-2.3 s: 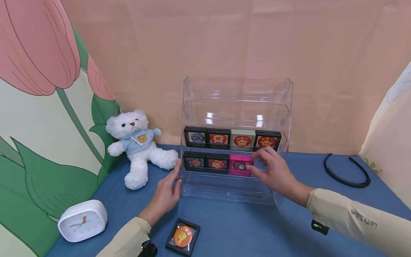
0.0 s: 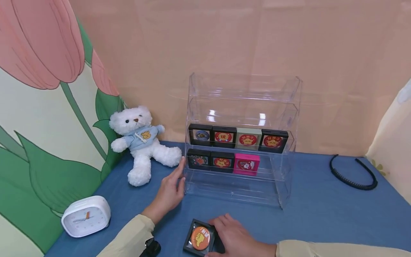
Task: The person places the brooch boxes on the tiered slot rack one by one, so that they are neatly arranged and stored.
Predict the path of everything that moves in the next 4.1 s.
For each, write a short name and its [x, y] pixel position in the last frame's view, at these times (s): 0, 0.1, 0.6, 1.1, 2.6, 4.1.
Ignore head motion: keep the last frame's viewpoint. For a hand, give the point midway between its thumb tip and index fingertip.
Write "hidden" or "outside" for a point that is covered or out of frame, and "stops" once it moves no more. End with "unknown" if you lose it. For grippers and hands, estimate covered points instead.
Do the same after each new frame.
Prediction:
black box with orange brooch: [200, 238] [206, 239] [231, 239] [247, 239] [277, 154] [270, 168]
right hand: [204, 239] [209, 240] [235, 238] [255, 232] [288, 150] [277, 164]

